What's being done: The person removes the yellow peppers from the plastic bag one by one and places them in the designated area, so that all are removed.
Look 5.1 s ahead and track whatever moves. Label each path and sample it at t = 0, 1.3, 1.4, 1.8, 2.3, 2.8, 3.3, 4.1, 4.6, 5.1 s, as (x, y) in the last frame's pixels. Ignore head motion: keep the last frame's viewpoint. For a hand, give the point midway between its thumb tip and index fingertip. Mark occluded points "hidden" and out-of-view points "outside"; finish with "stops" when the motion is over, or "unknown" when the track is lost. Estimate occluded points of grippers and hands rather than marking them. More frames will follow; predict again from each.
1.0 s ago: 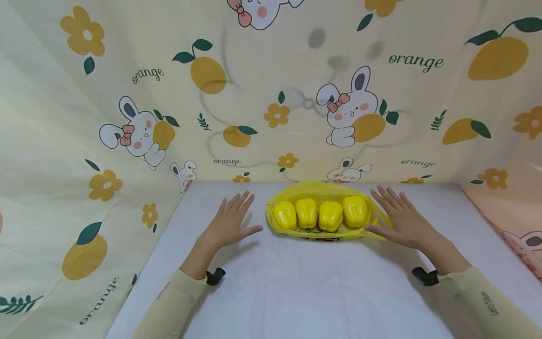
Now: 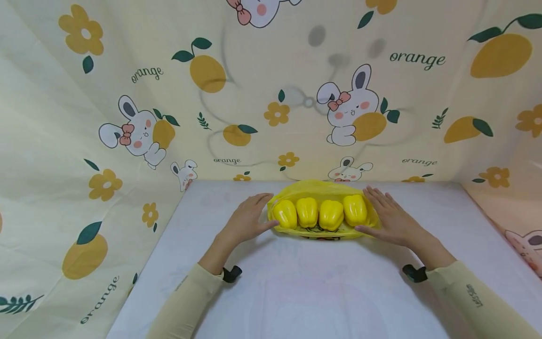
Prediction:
left hand: (281, 209) (292, 214) (292, 213) (294, 212) (293, 211) (293, 212) (294, 213) (293, 209) (292, 207) (291, 204)

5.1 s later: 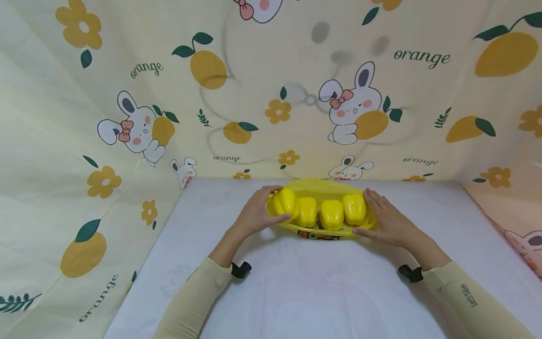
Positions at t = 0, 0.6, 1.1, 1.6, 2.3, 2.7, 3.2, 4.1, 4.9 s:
yellow bell pepper: (285, 202) (277, 197) (264, 195) (254, 195) (250, 199) (253, 202) (254, 204) stops
left hand: (292, 203) (283, 197) (271, 196) (261, 196) (258, 200) (260, 203) unknown

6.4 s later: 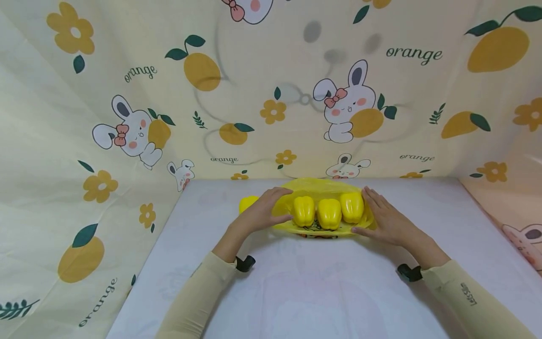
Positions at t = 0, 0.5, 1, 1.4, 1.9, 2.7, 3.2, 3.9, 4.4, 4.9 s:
yellow bell pepper: (303, 211) (303, 211) (303, 211) (303, 211) (304, 210) (304, 210) (303, 210) (299, 208) (291, 205) (280, 203)
left hand: (298, 206) (304, 206) (306, 207) stops

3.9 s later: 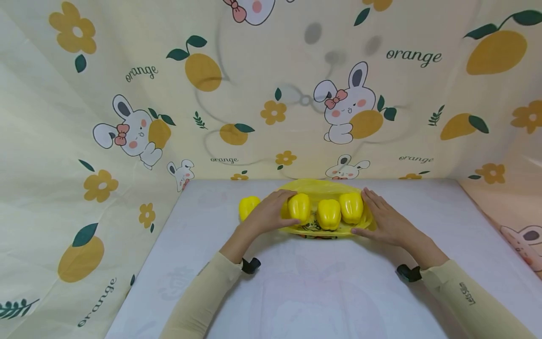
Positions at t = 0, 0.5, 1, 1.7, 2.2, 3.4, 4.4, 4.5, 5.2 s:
yellow bell pepper: (299, 208) (291, 205) (280, 203) (262, 199) (248, 197) (226, 198) (227, 206) stops
left hand: (303, 208) (294, 206) (284, 205) (266, 201) (251, 198) (231, 199) (229, 206) stops

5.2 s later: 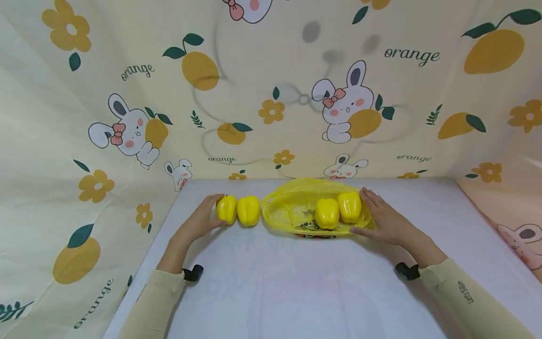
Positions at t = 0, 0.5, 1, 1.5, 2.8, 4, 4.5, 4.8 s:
left hand: (230, 209) (231, 209) (231, 209) (231, 208) (267, 200) (309, 206) (317, 210) (321, 211)

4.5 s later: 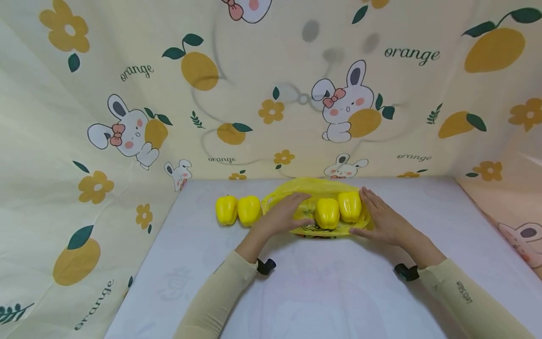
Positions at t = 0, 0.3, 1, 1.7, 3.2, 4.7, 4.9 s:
yellow bell pepper: (327, 213) (327, 213) (327, 213) (326, 213) (307, 204) (269, 193) (264, 193)
left hand: (317, 210) (321, 211) (328, 211) (328, 211) (310, 205) (271, 195) (266, 194)

